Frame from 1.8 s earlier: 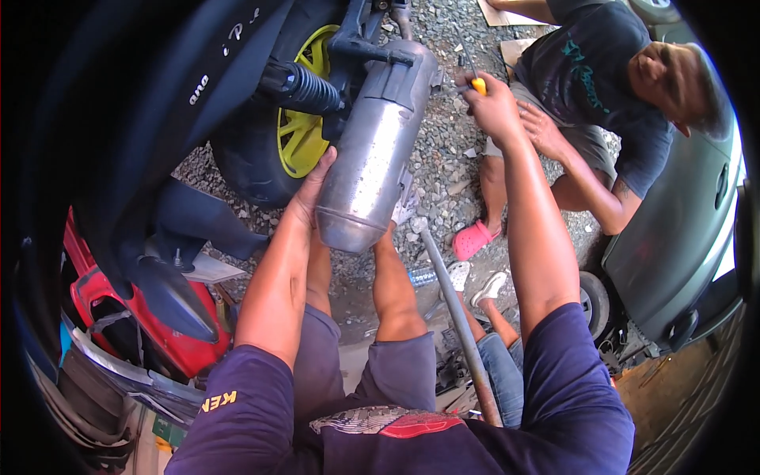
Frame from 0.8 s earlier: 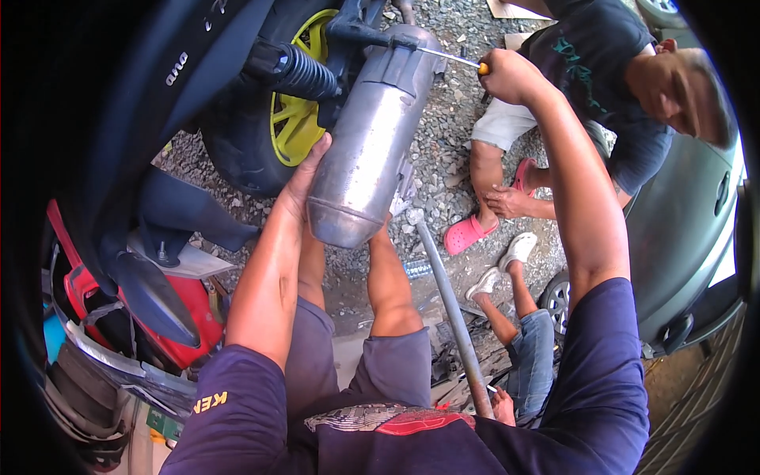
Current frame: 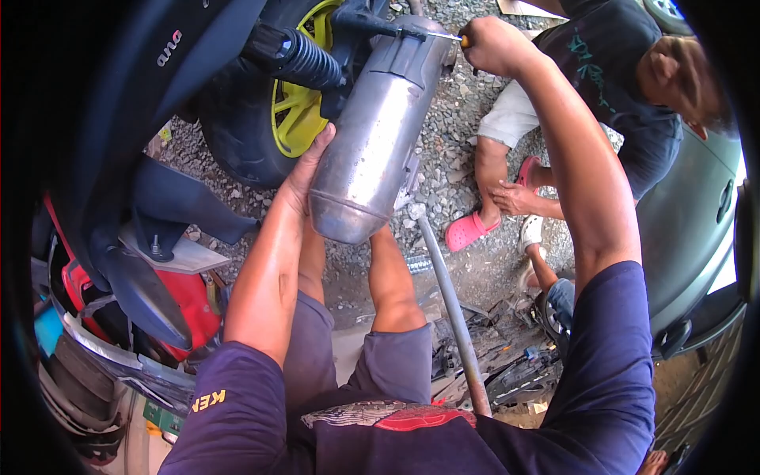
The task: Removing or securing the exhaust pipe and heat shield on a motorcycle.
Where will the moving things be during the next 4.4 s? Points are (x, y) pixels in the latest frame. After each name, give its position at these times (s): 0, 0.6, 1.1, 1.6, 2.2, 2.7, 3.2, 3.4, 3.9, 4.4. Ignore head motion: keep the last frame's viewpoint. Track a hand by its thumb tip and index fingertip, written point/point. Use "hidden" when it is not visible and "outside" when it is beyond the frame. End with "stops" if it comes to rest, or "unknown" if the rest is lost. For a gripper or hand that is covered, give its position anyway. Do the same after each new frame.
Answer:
yellow-handled screwdriver: (456, 39) (453, 51) (449, 57) (442, 52) (438, 48) (437, 50) stops
silver exhaust muffler: (379, 131) (378, 129) (382, 126) (382, 137) (378, 108) (377, 111) (375, 118) (376, 117) (374, 114) (393, 154)
left hand: (329, 122)/(365, 135) (326, 124)/(358, 135) (341, 130)/(333, 136) (417, 132)/(355, 64) (413, 190)/(404, 179) (424, 194)/(415, 186) (425, 191)/(418, 192) (425, 190)/(419, 193) (425, 189)/(416, 189) (446, 87)/(454, 71)
right hand: (471, 49)/(472, 46) (456, 67)/(463, 66) (452, 72)/(461, 72) (447, 71)/(456, 70) (458, 74)/(459, 68) (454, 80)/(454, 71) (455, 81)/(458, 75) stops

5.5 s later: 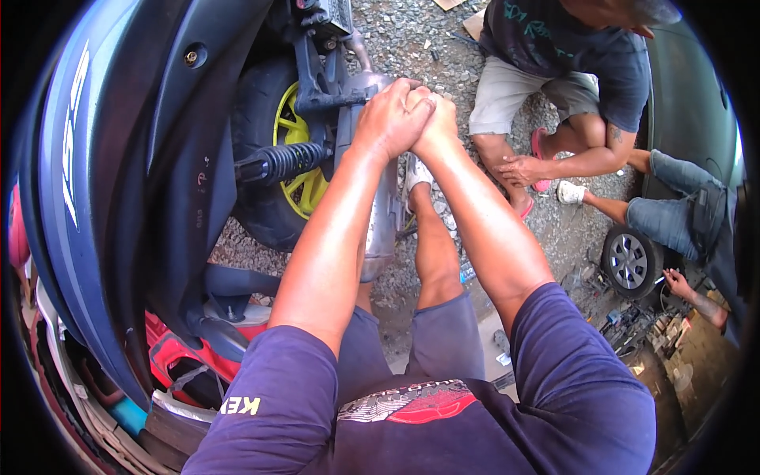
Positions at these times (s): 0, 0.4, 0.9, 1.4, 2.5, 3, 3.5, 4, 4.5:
silver exhaust muffler: (379, 196) (378, 198) (388, 188) (353, 193) (377, 189) (371, 187) (366, 193) (348, 196) (370, 188)
left hand: (430, 100)/(417, 86) (430, 99)/(416, 86) (428, 100)/(415, 83) (413, 87)/(393, 67) (437, 99)/(405, 85) (418, 91)/(392, 76) (422, 84)/(414, 76) (417, 79)/(406, 72) (431, 88)/(418, 79)
right hand: (395, 110)/(403, 108) (396, 110)/(405, 106) (398, 107)/(401, 104) (382, 80)/(377, 82) (403, 101)/(404, 101) (393, 101)/(393, 94) (391, 90)/(391, 87) (385, 95)/(384, 91) (404, 67)/(388, 68)

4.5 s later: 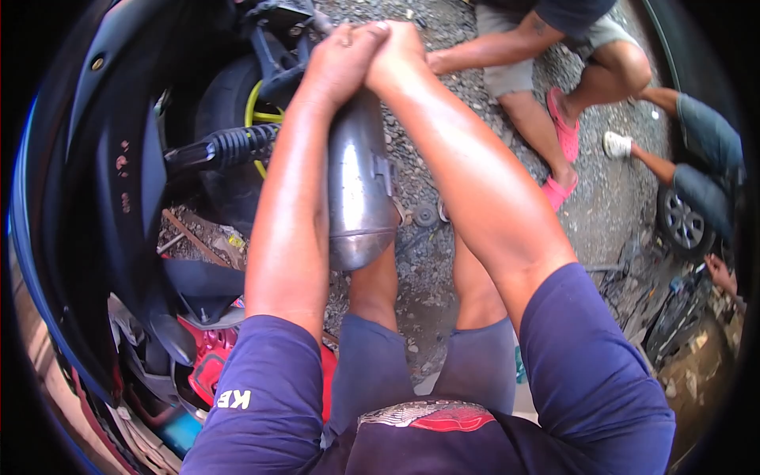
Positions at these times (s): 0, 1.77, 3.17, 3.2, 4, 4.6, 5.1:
silver exhaust muffler: (357, 164) (332, 168) (369, 163) (367, 165) stops
left hand: (377, 30)/(370, 32) (360, 37)/(351, 35) (382, 19)/(373, 47) (381, 20)/(373, 47) (386, 30)/(373, 51) (383, 34)/(379, 45) (377, 29)/(372, 41)
right hand: (361, 32)/(344, 37) (348, 58)/(358, 55) (370, 74)/(375, 50) (370, 74)/(376, 49) (372, 69)/(379, 53) (369, 68)/(377, 51) (369, 60)/(376, 53)

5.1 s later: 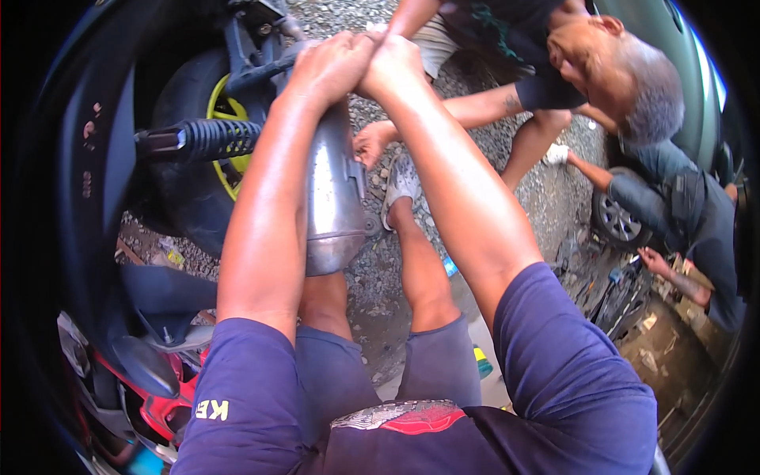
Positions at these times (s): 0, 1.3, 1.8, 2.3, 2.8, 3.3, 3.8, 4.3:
silver exhaust muffler: (332, 172) (311, 168) (319, 168) (322, 166) (323, 169) (319, 170) (317, 171) (327, 168)
left hand: (374, 31)/(356, 42) (353, 26)/(344, 36) (363, 29)/(347, 42) (365, 28)/(347, 43) (365, 27)/(349, 42) (364, 25)/(351, 37) (365, 24)/(351, 36) (381, 30)/(357, 48)
right hand: (350, 61)/(356, 55) (337, 61)/(340, 59) (349, 46)/(346, 53) (345, 51)/(347, 58) (345, 63)/(349, 61) (348, 68)/(346, 61) (348, 60)/(347, 59) (348, 68)/(357, 51)

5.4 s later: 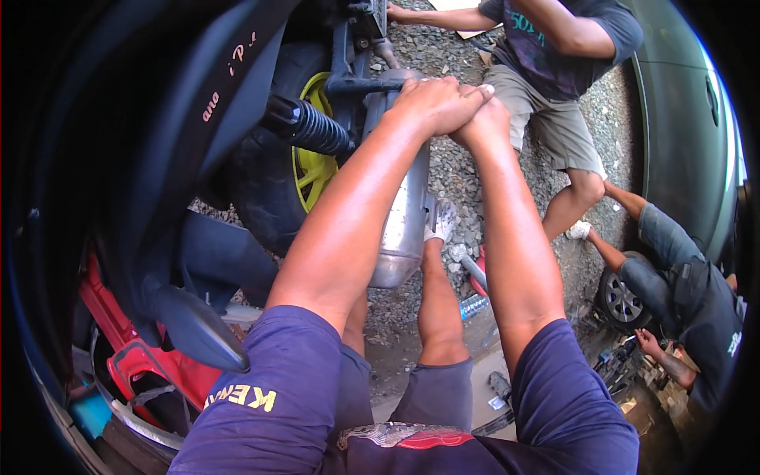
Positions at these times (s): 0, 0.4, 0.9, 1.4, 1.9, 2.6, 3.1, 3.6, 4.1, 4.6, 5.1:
silver exhaust muffler: (403, 192) (403, 193) (401, 186) (401, 187) (402, 187) (404, 185) (406, 184) (404, 184) (396, 191) (387, 194) (386, 196)
left hand: (487, 91)/(467, 95) (482, 89)/(458, 92) (484, 89)/(454, 88) (477, 89)/(457, 90) (482, 89)/(457, 91) (483, 89)/(449, 90) (486, 89)/(449, 90) (485, 89)/(448, 94) (480, 87)/(451, 89) (475, 78)/(453, 82) (470, 81)/(451, 78)

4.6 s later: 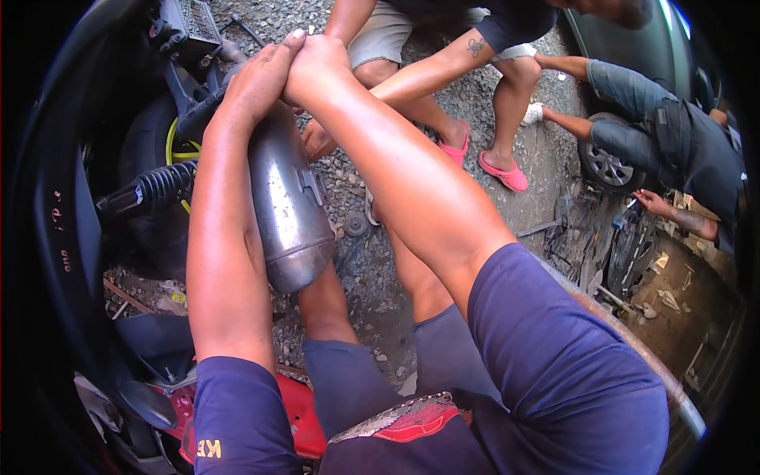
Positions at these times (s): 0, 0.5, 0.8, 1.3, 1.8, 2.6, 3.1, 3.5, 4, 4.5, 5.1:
silver exhaust muffler: (284, 188) (284, 189) (287, 186) (290, 185) (297, 178) (294, 177) (295, 174) (294, 175) (296, 175) (296, 174) (289, 177)

